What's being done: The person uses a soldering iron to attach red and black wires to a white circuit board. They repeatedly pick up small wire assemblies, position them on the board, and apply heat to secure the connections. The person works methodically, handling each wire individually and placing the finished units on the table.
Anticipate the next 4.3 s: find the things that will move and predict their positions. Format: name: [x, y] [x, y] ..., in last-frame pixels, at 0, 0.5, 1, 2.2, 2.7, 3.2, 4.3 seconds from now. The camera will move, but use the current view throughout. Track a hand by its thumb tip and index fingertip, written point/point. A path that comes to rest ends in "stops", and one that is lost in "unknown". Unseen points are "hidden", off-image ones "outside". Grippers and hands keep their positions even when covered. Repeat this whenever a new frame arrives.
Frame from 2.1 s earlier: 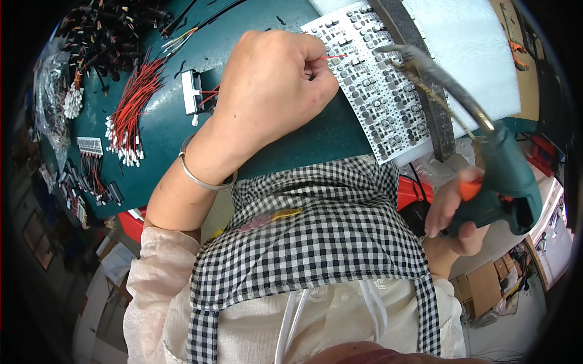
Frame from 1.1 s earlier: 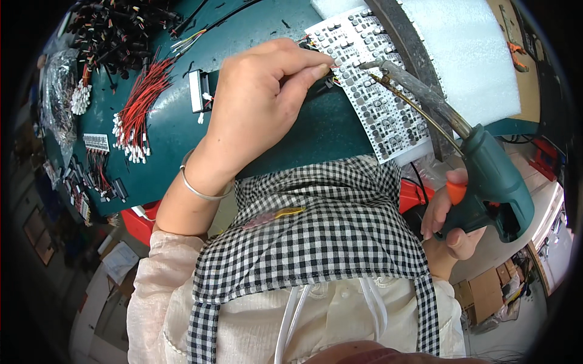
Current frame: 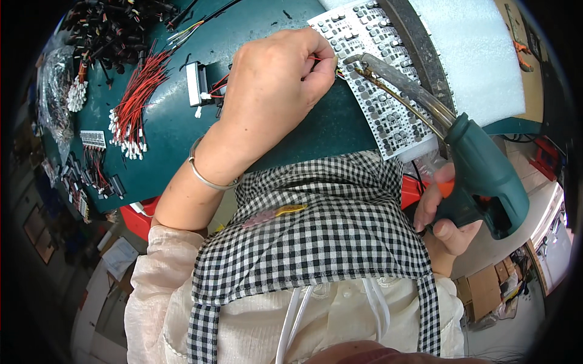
green soldering gun: [478, 162] [475, 155] [497, 157] [511, 161] [521, 161] [519, 173] [492, 90]
red and black wire with white plug: [315, 59] [315, 60] [315, 59] hidden [280, 90] stops
short black connector cable: hidden hidden hidden [190, 4] [190, 4] outside [390, 157]
left hand: [328, 59]/[324, 54] [328, 60]/[322, 57] [328, 60]/[322, 57] [330, 60]/[326, 58] [225, 69]/[225, 57] outside [393, 157]/[399, 163]
right hand: [439, 223]/[444, 165] [434, 217]/[441, 177] [462, 221]/[458, 157] [478, 225]/[477, 145] [483, 224]/[483, 140] [470, 235]/[483, 145] [413, 149]/[441, 81]

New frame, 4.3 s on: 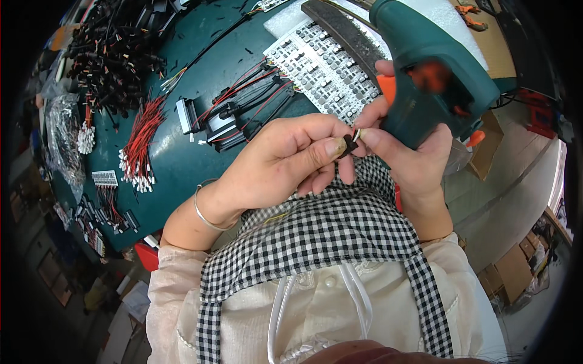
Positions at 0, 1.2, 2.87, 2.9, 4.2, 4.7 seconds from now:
green soldering gun: [424, 55] [416, 58] [437, 80] [436, 79] [447, 133] [426, 83]
short black connector cable: [347, 145] [345, 142] [342, 137] [342, 137] [346, 143] [332, 151]
left hand: [345, 141]/[359, 149] [345, 143]/[353, 143] [333, 140]/[341, 124] [335, 143]/[341, 125] [333, 133]/[348, 134] [341, 151]/[347, 142]
right hand: [367, 133]/[378, 68] [360, 138]/[371, 76] [362, 136]/[387, 87] [362, 136]/[384, 93] [361, 153]/[391, 94] [352, 141]/[367, 124]

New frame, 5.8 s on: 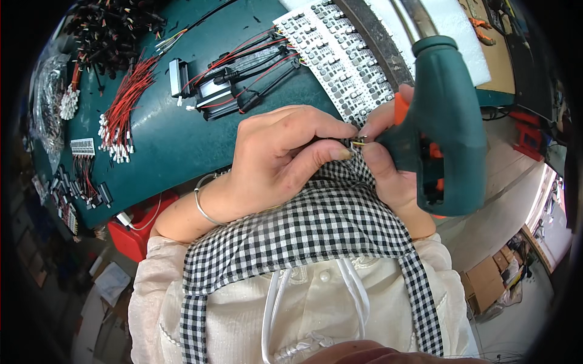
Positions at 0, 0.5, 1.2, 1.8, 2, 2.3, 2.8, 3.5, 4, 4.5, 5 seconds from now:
green soldering gun: [445, 100] [431, 85] [472, 148] [448, 145] [447, 148] [461, 145] [450, 145] [466, 158] [455, 151] [468, 149] [458, 158]
short black connector cable: [344, 143] [330, 145] [306, 74] [307, 73] [306, 73] [306, 73] [307, 73] [308, 74] [296, 80] [284, 86] [313, 81]
left hand: [343, 148]/[344, 131] [333, 147]/[327, 131] [298, 79]/[299, 68] [297, 80]/[299, 69] [298, 80]/[298, 69] [298, 80]/[297, 69] [296, 80]/[297, 70] [302, 83]/[300, 73] [302, 87]/[303, 78] [303, 81]/[299, 69] [307, 87]/[308, 75]
right hand: [348, 146]/[386, 81] [352, 136]/[375, 80] [442, 196]/[442, 146] [412, 185]/[428, 153] [405, 183]/[427, 160] [414, 186]/[427, 154] [410, 182]/[426, 148] [424, 195]/[436, 152] [414, 186]/[430, 155] [425, 196]/[433, 146] [415, 192]/[429, 156]

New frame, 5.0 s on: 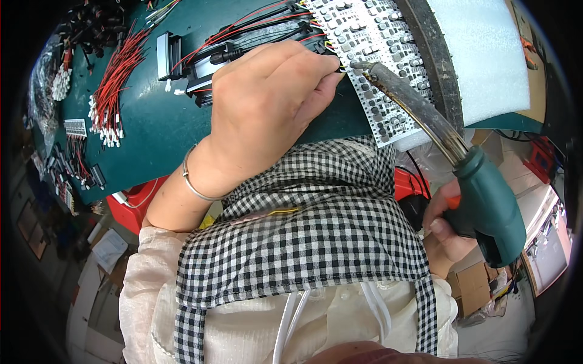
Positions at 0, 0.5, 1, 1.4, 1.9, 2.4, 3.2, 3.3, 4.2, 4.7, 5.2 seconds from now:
green soldering gun: [485, 191] [486, 189] [480, 187] [503, 194] [493, 197] [501, 192] [494, 193] [490, 194] [481, 191] [467, 193] [501, 195]
short black connector cable: [340, 70] hidden hidden hidden hidden [327, 58] [310, 70] [312, 72] [318, 73] stops
left hand: [331, 76]/[335, 62] [330, 78]/[334, 65] [329, 78]/[333, 66] [328, 78]/[334, 67] [331, 79]/[334, 65] [320, 54]/[335, 47] [331, 67]/[326, 49] [334, 68]/[328, 52] [338, 70]/[335, 58] stops
right hand: [433, 218]/[454, 178] [431, 217]/[451, 189] [427, 211]/[449, 191] [449, 229]/[469, 169] [444, 227]/[464, 175] [450, 227]/[468, 175] [444, 230]/[460, 179] [441, 229]/[457, 180] [428, 222]/[449, 184] [414, 214]/[440, 182] [445, 230]/[465, 170]

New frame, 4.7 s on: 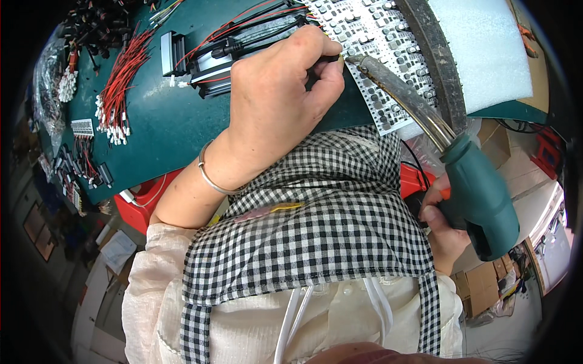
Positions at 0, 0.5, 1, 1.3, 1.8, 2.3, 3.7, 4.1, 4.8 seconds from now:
green soldering gun: [474, 182] [508, 181] [506, 181] [500, 183] [496, 183] [497, 184] [504, 179] [509, 170] [535, 154]
short black connector cable: [319, 66] [317, 68] [321, 46] [322, 47] [322, 49] [322, 47] [321, 48] [316, 49] [297, 82]
left hand: [333, 60]/[332, 51] [334, 59]/[332, 49] [312, 67]/[334, 60] [319, 71]/[343, 63] [313, 72]/[337, 66] [315, 63]/[332, 59] [318, 66]/[338, 61] [321, 74]/[342, 63] [132, 50]/[127, 47]
right hand: [421, 205]/[446, 172] [452, 219]/[470, 158] [455, 221]/[472, 158] [450, 221]/[468, 162] [447, 220]/[465, 166] [446, 221]/[464, 169] [449, 216]/[467, 157] [460, 216]/[475, 150] [483, 199]/[498, 129]

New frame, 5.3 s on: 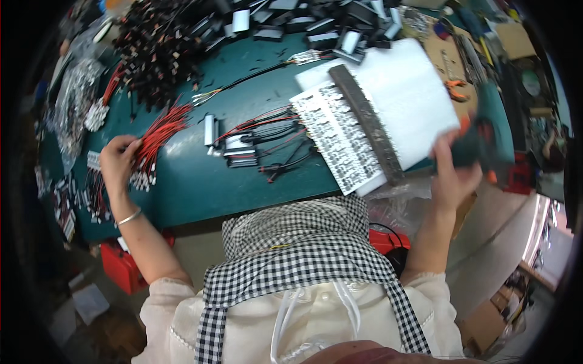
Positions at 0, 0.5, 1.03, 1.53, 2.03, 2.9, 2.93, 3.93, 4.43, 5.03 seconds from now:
green soldering gun: [475, 146] [406, 9] [470, 57] [479, 117] [482, 139] [473, 140] [473, 140] [441, 143] [412, 137] [442, 186]
red and black wire with white plug: [150, 139] [127, 136] [215, 161] [260, 141] [351, 153] [373, 176] [372, 176] [355, 176] [317, 184] [307, 141]
small black plastic housing: hidden hidden [414, 68] [394, 145] [404, 158] [400, 183] [400, 183] hidden hidden hidden
small black plastic housing: hidden hidden [420, 49] [405, 75] stops
left hand: [138, 142]/[136, 143] [123, 150]/[126, 151] [207, 165]/[197, 161] [244, 148]/[260, 149] [328, 153]/[342, 149] [357, 178]/[363, 174] [357, 178]/[362, 174] [342, 171]/[338, 171] [332, 182]/[332, 181] [307, 140]/[303, 141]
right hand: [435, 135]/[460, 117] [383, 36]/[413, 20] [426, 61]/[447, 52] [412, 151]/[441, 107] [416, 174]/[455, 118] [414, 196]/[450, 128] [413, 195]/[449, 128] [375, 186]/[406, 138] [352, 187]/[373, 143] [414, 229]/[417, 185]

